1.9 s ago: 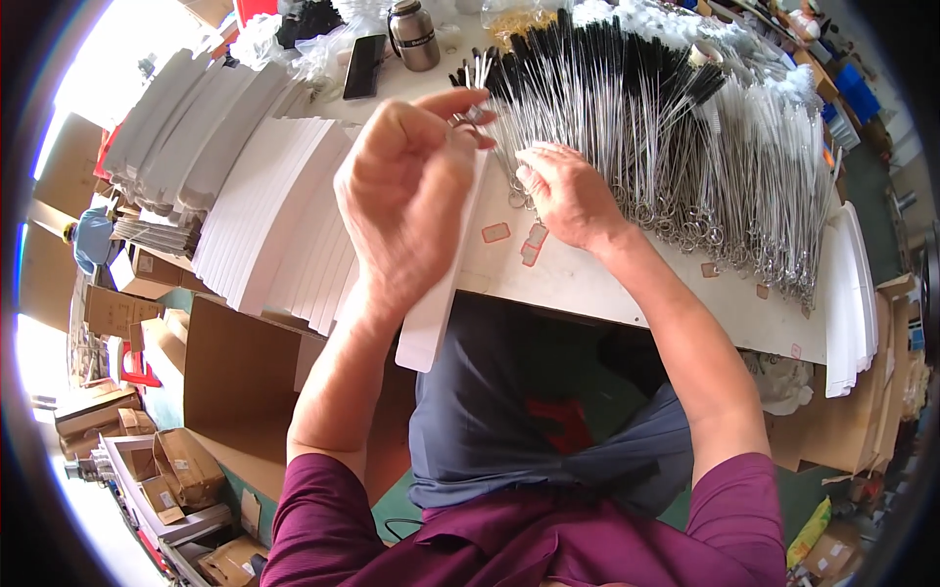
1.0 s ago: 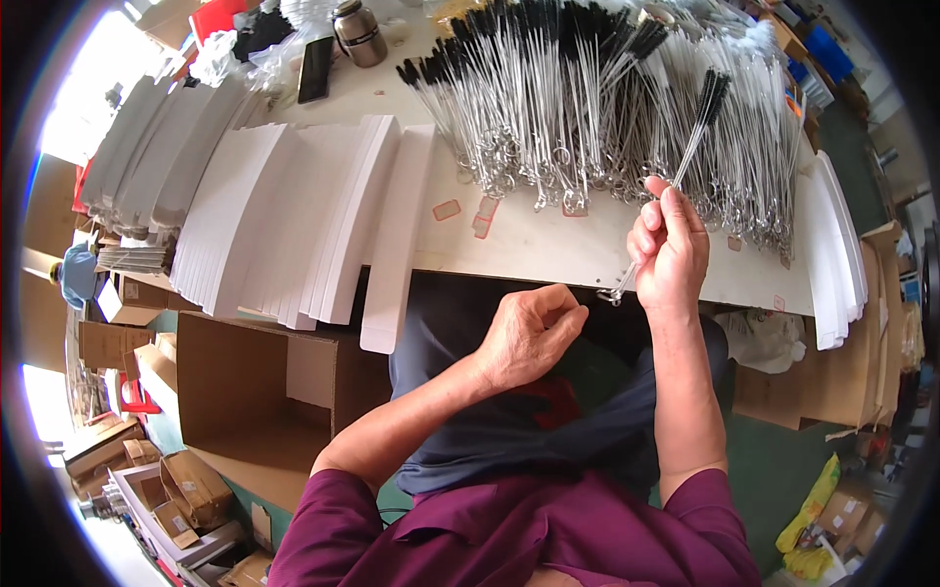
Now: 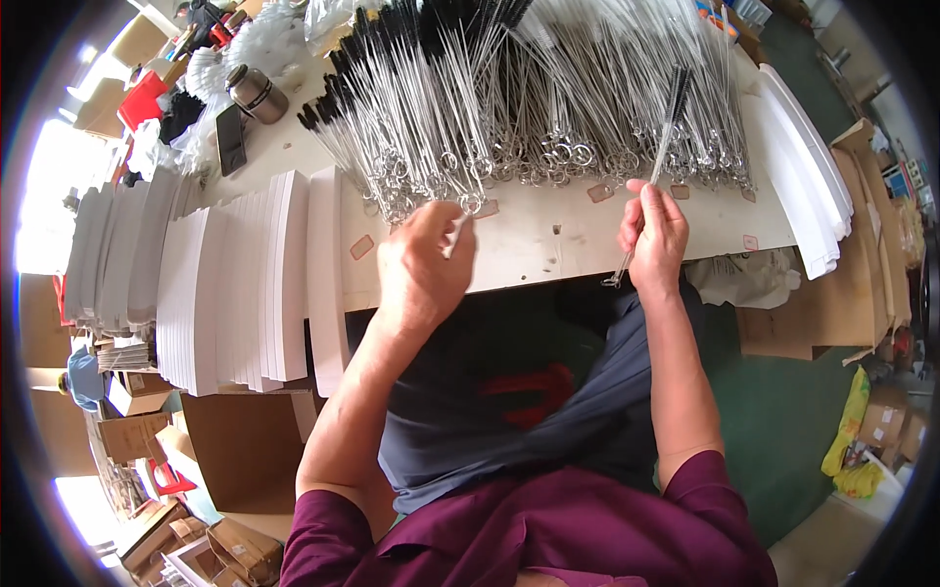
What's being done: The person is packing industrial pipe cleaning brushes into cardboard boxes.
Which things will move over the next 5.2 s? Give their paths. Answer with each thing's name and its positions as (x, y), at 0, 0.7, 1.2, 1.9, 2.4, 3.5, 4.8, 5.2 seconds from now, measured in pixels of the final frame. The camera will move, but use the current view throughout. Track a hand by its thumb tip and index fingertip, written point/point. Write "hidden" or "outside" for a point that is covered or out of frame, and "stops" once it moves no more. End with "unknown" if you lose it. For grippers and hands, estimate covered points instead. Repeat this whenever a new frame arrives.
bunch of black-bristled wire brushes: (656, 169) (672, 171) (668, 170) (655, 157) (607, 104) (561, 94) (595, 117) (594, 121)
ring of white-tipped wire brushes: hidden hidden hidden (611, 77) (570, 8) (531, 294) (480, 313) (474, 304)
left hand: (461, 219)/(454, 214) (617, 186)/(598, 167) (595, 187)/(576, 189) (608, 46)/(597, 46) unknown
right hand: (653, 185)/(629, 187) (663, 190)/(638, 191) (659, 189)/(635, 188) (648, 174)/(625, 175) (606, 106)/(588, 107) (576, 168)/(538, 185) (550, 185)/(556, 203) (556, 184)/(563, 208)

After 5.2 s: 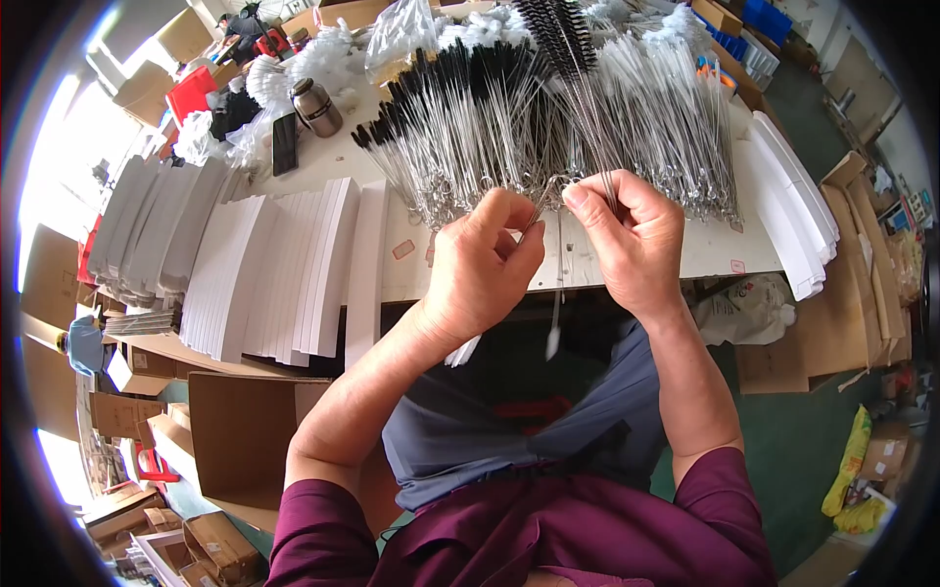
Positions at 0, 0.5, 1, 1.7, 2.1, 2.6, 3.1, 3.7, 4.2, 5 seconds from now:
bunch of black-bristled wire brushes: (599, 147) (588, 149) (586, 150) (577, 169) (550, 227) (551, 283) (541, 289) (544, 298) (527, 285) (532, 291)
ring of white-tipped wire brushes: (507, 279) (525, 266) (534, 260) (531, 281) (561, 268) (544, 289) (534, 288) (540, 298) (522, 286) (528, 292)
long white cardboard box: (366, 271) (366, 271) (366, 271) (366, 271) (366, 271) (366, 271) (366, 271) (366, 271) (366, 271) (375, 245)
left hand: (536, 230)/(522, 214) (526, 231)/(525, 224) (523, 244)/(544, 265) (532, 223)/(535, 229) (540, 181)/(543, 188) (494, 175)/(496, 184) (469, 184)/(473, 188) (515, 291)/(498, 269) (529, 283)/(525, 292) (374, 309)/(352, 303)
right hand: (572, 189)/(577, 207) (572, 195)/(578, 211) (572, 202)/(575, 217) (584, 209)/(556, 234) (565, 247)/(540, 274) (567, 303)/(548, 327) (561, 314)/(540, 334) (560, 321)/(544, 347) (537, 310)/(526, 308) (539, 307)/(525, 308)

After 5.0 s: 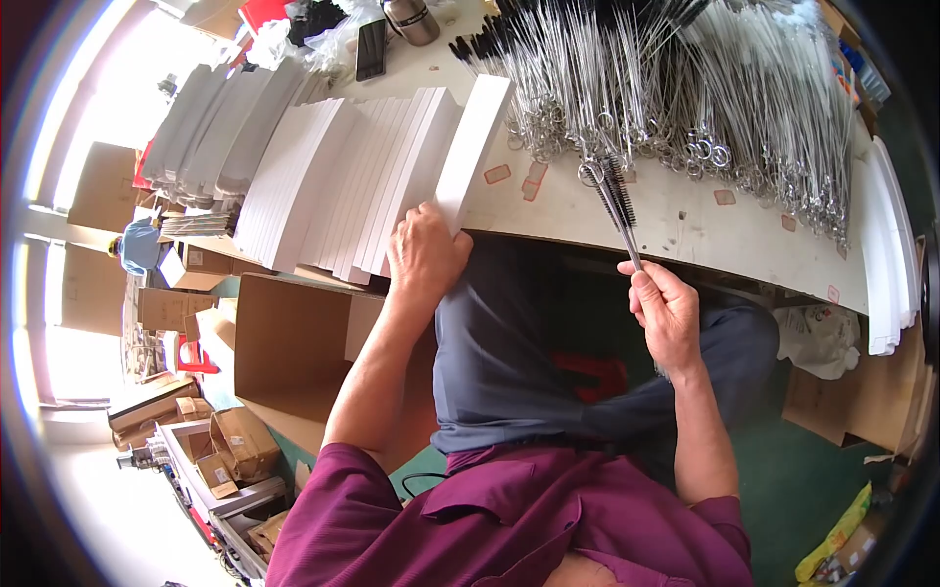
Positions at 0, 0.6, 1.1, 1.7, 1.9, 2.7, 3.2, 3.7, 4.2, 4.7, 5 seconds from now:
bunch of black-bristled wire brushes: (633, 252) (594, 292) (573, 304) (606, 289) (606, 299) (611, 331) (610, 318) (609, 317) (612, 321) (598, 322) (592, 312)
ring of white-tipped wire brushes: (629, 252) (589, 292) (567, 304) (603, 292) (604, 301) (607, 336) (607, 325) (606, 315) (609, 317) hidden hidden
long white cardboard box: (464, 164) (388, 162) (395, 170) (443, 196) (476, 208) (516, 336) (533, 339) (521, 333) (522, 333) (515, 336) (526, 329)
left hand: (452, 233)/(428, 222) (409, 140)/(431, 134) (420, 149)/(451, 141) (483, 180)/(525, 182) (511, 203)/(554, 206) (561, 349)/(558, 315) (579, 345)/(571, 315) (562, 344)/(557, 306) (562, 345)/(560, 304) (564, 352)/(560, 313) (571, 351)/(558, 314)
right hand: (637, 273)/(620, 269) (620, 322)/(606, 298) (606, 330)/(590, 316) (588, 301)/(611, 244) (567, 308)/(599, 231) (592, 356)/(600, 286) (618, 280)/(627, 274) (624, 300)/(624, 287) (625, 301)/(624, 292) (602, 311)/(603, 300) (596, 325)/(598, 300)

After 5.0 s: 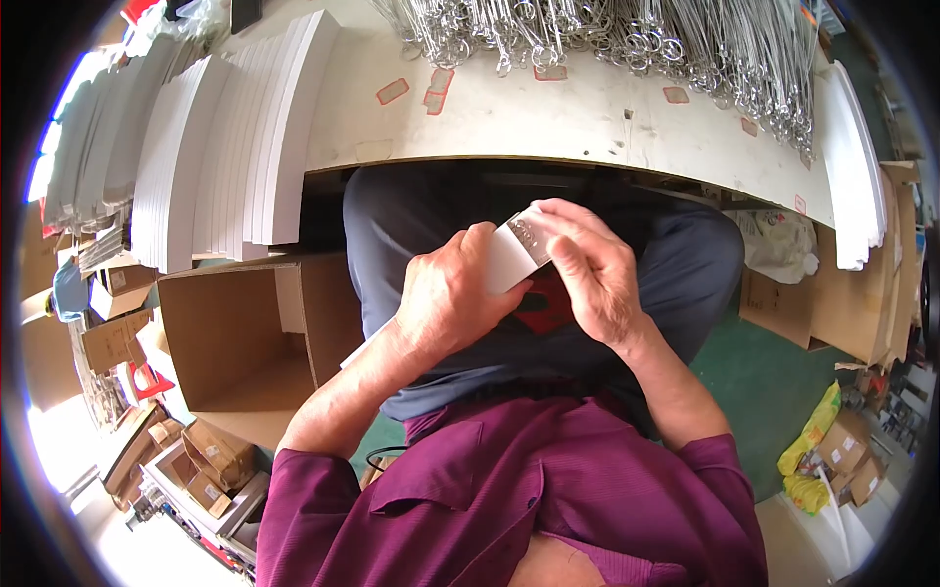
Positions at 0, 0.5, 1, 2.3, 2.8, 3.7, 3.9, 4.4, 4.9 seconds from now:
long white cardboard box: (448, 291) (455, 288) (453, 292) (450, 297) (456, 294) (431, 250) (260, 166) (194, 152) hidden
left hand: (514, 282)/(491, 242) (536, 281)/(513, 208) (525, 286)/(521, 232) (521, 284)/(506, 237) (519, 281)/(503, 229) (425, 278)/(412, 255) (258, 203)/(243, 195) (210, 145)/(193, 144) (409, 99)/(401, 73)
right hand: (539, 251)/(536, 220) (559, 260)/(535, 243) (544, 259)/(541, 235) (536, 235)/(540, 248) (516, 265)/(523, 224) (561, 186)/(556, 162) (608, 137)/(604, 128) (603, 133)/(601, 127) (673, 145)/(676, 139)

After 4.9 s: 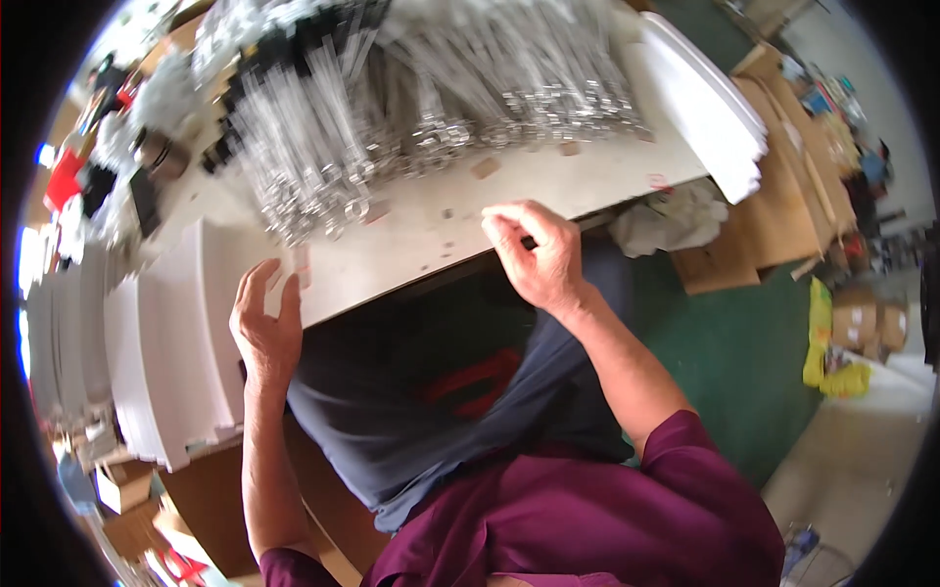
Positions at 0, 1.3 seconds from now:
left hand: (285, 280)/(271, 261) (283, 260)/(269, 249)
right hand: (495, 219)/(496, 210) (722, 180)/(739, 161)

